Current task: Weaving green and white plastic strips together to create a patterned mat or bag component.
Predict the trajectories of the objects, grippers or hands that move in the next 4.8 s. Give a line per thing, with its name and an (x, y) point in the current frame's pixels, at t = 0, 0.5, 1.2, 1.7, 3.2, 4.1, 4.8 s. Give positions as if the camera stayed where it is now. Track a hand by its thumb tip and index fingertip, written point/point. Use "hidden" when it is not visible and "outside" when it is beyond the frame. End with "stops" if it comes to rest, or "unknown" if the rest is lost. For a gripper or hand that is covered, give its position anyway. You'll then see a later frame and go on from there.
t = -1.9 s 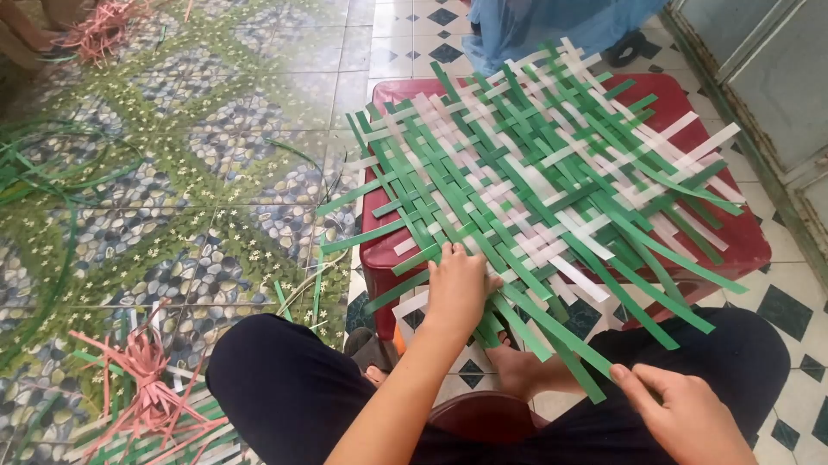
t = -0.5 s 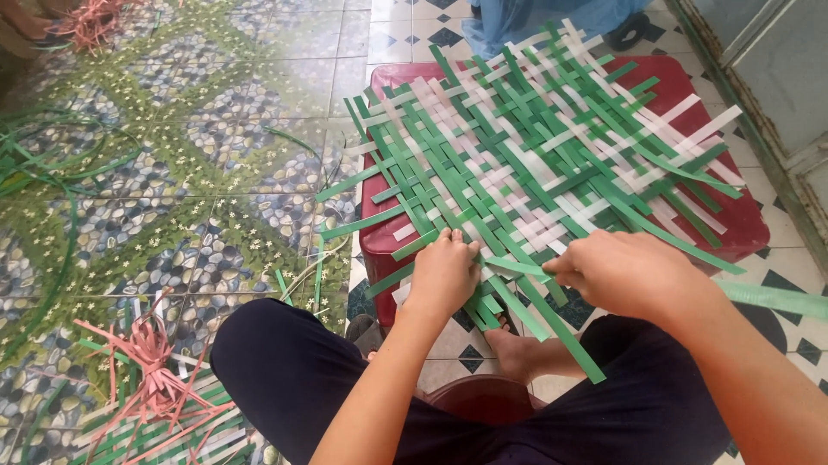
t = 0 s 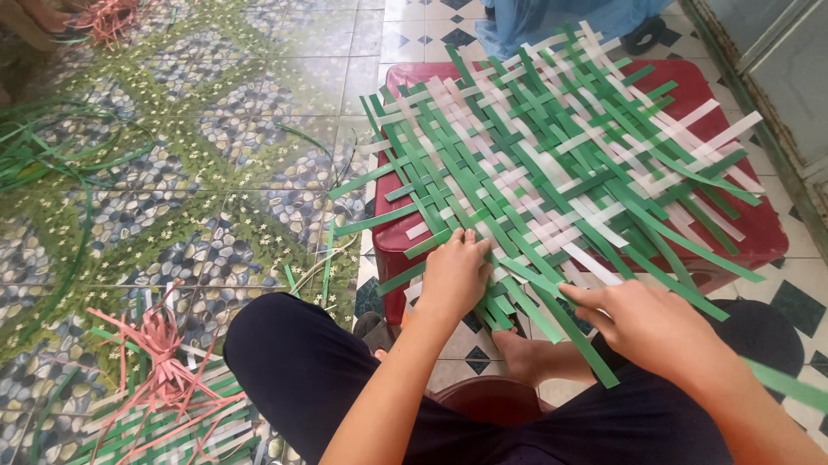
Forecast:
long green plastic strip: (761, 373) (628, 299) (741, 309) (719, 270) (548, 249) (754, 405) (738, 399)
left hand: (482, 264)/(483, 257) (495, 263)/(490, 249) (508, 270)/(487, 255) (496, 256)/(496, 253) (481, 265)/(482, 251) (526, 294)/(489, 273) (518, 265)/(491, 269)
right hand: (585, 314)/(563, 292) (621, 316)/(609, 318) (583, 279)/(584, 277) (580, 259)/(595, 292) (557, 247)/(552, 246) (586, 314)/(561, 287) (570, 306)/(550, 292)

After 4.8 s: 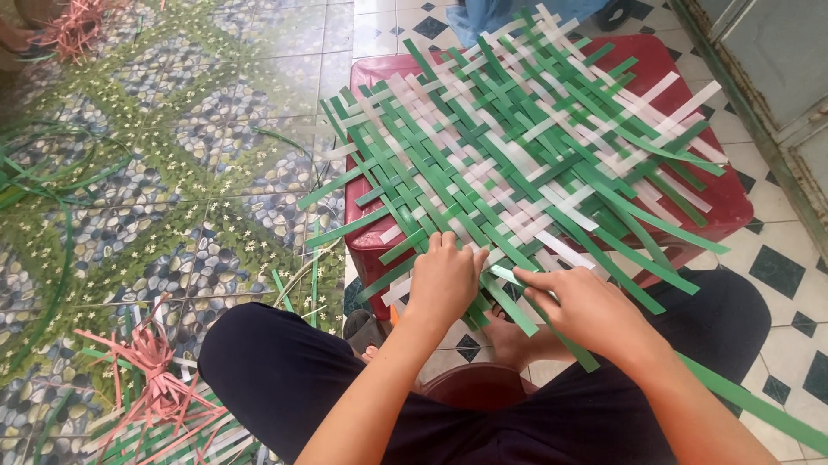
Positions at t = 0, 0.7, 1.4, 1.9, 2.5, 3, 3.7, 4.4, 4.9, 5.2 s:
long green plastic strip: (696, 372) (667, 383) (541, 298) (537, 296) (544, 300) (568, 315) (558, 317) (577, 325) (569, 330) (571, 334)
left hand: (486, 255)/(463, 261) (483, 254)/(464, 264) (494, 285)/(466, 256) (483, 272)/(465, 259) (492, 276)/(463, 265) (491, 274)/(465, 269) (493, 271)/(462, 274) (495, 259)/(467, 277) stops
right hand: (535, 293)/(517, 280) (523, 297)/(532, 286) (524, 297)/(538, 290) (523, 295)/(537, 294) (524, 295)/(544, 283) (580, 315)/(573, 341) (565, 315)/(559, 344) (586, 330)/(591, 348) (578, 334)/(583, 359) (581, 336)/(584, 361)

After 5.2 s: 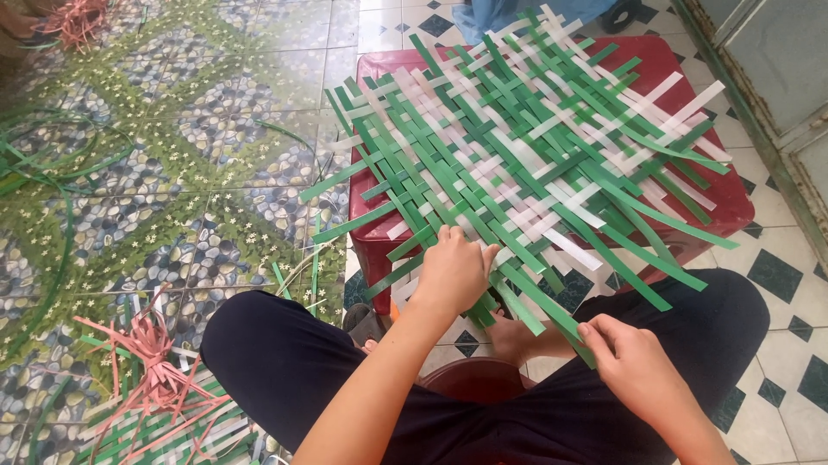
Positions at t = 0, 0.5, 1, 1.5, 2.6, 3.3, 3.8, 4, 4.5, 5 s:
long green plastic strip: (572, 327) (581, 325) (601, 275) (577, 289) (584, 318) (591, 300) (588, 287) (583, 277) (574, 285) (586, 285)
left hand: (496, 247)/(470, 274) (496, 246)/(470, 273) (496, 247)/(470, 273) (494, 246)/(468, 273) (495, 246)/(469, 272) (492, 268)/(467, 265) (495, 254)/(469, 252) (490, 255)/(474, 250) (471, 260)/(476, 247) (493, 263)/(478, 253)
right hand: (582, 329)/(585, 353) (579, 337)/(599, 348) (609, 289)/(638, 297) (590, 299)/(590, 316) (593, 321)/(635, 360) (604, 310)/(585, 331) (586, 297)/(601, 332) (582, 287)/(580, 316) (571, 295)/(555, 306) (576, 290)/(561, 306)

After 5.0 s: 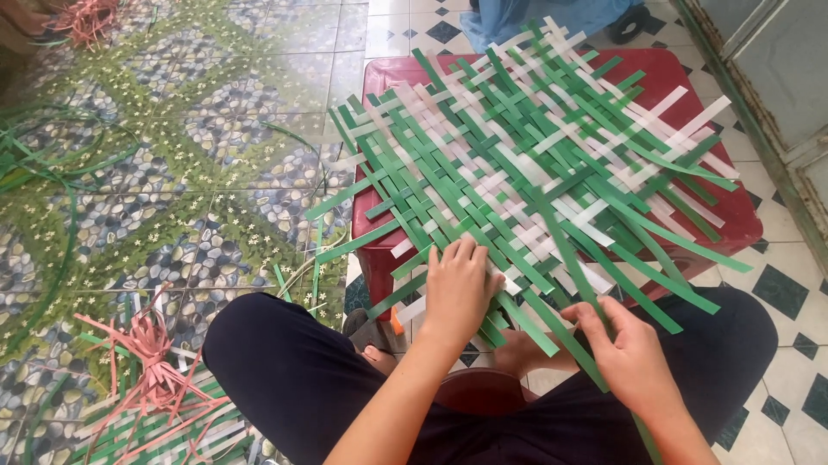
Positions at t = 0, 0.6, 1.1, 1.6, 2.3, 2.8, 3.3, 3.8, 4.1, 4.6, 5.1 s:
long green plastic strip: (591, 301) (569, 318) (524, 307) (514, 302) (533, 307) (536, 304) (575, 313) (571, 325) (589, 295) (604, 306) (596, 313)
left hand: (497, 274)/(482, 264) (498, 287)/(478, 250) (498, 294)/(476, 251) (469, 306)/(468, 262) (466, 302)/(469, 276) (499, 297)/(482, 274) (470, 294)/(483, 280) (486, 278)/(481, 258) (476, 269)/(474, 261) (479, 272)/(474, 263) (483, 260)/(476, 264)
right hand: (581, 306)/(565, 322) (548, 313)/(531, 308) (517, 307)/(499, 283) (514, 307)/(495, 280) (520, 309)/(495, 282) (524, 308)/(502, 283) (550, 305)/(557, 320) (546, 319)/(549, 332) (598, 304)/(592, 319) (613, 314)/(607, 313) (608, 321)/(603, 334)

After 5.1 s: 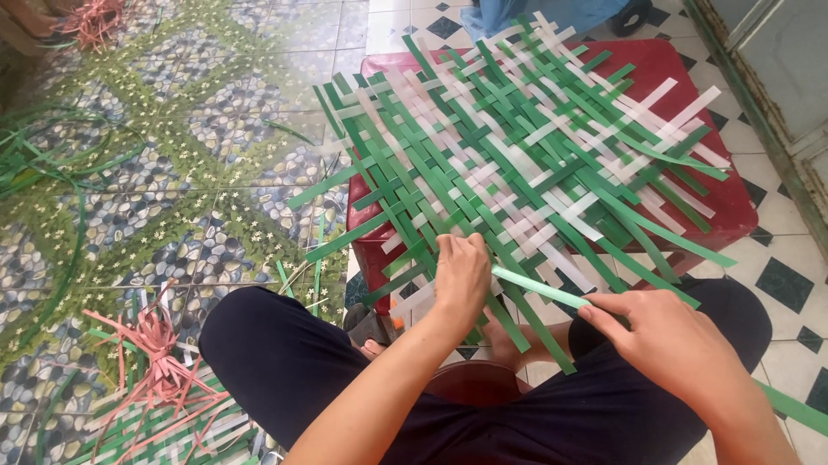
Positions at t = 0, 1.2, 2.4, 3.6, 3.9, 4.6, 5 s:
long green plastic strip: (577, 302) (764, 309) (742, 289) (723, 310) (746, 302) (728, 297) (721, 322)
left hand: (472, 252)/(466, 256) (475, 248)/(474, 232) (463, 245)/(485, 237) stops
right hand: (587, 309)/(584, 323) (582, 282)/(590, 300) (574, 269)/(590, 286) (577, 276)/(595, 300) (586, 277)/(611, 299) (577, 271)/(598, 291) (572, 280)/(588, 300)

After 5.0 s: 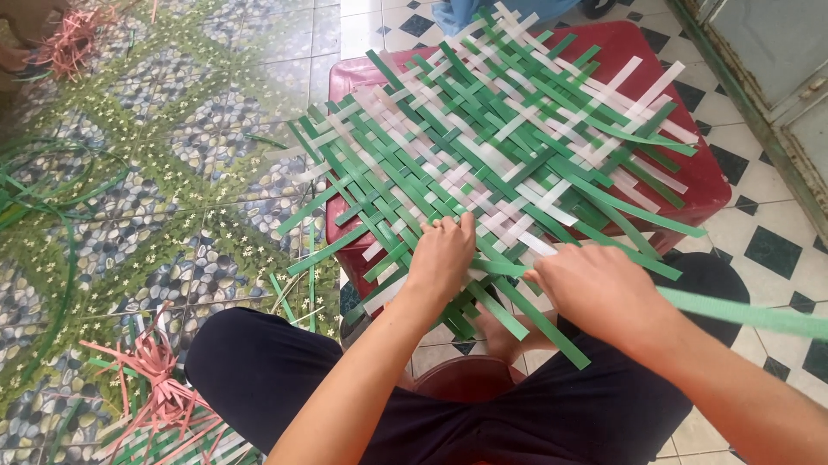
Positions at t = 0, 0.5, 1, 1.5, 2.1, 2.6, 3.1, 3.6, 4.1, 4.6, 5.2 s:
long green plastic strip: (683, 301) (673, 373) (676, 385) (656, 374) (514, 292) (508, 287) (509, 290) (497, 281) (543, 331) (538, 306) (548, 317)
left hand: (446, 250)/(456, 236) (438, 259)/(455, 233) (430, 257)/(440, 248) (435, 267)/(443, 244) (437, 275)/(439, 240) (441, 275)/(441, 236) (441, 275)/(441, 236) (443, 275)/(440, 229) (444, 271)/(418, 200) (444, 271)/(410, 192) (433, 252)/(391, 199)
right hand: (540, 271)/(559, 289) (530, 300)/(556, 311) (532, 301)/(554, 314) (525, 304)/(550, 314) (507, 304)/(520, 324) (499, 302)/(515, 314) (501, 304)/(516, 316) (488, 294)/(507, 303) (553, 341)/(576, 368) (535, 316)/(563, 342) (558, 320)/(590, 349)

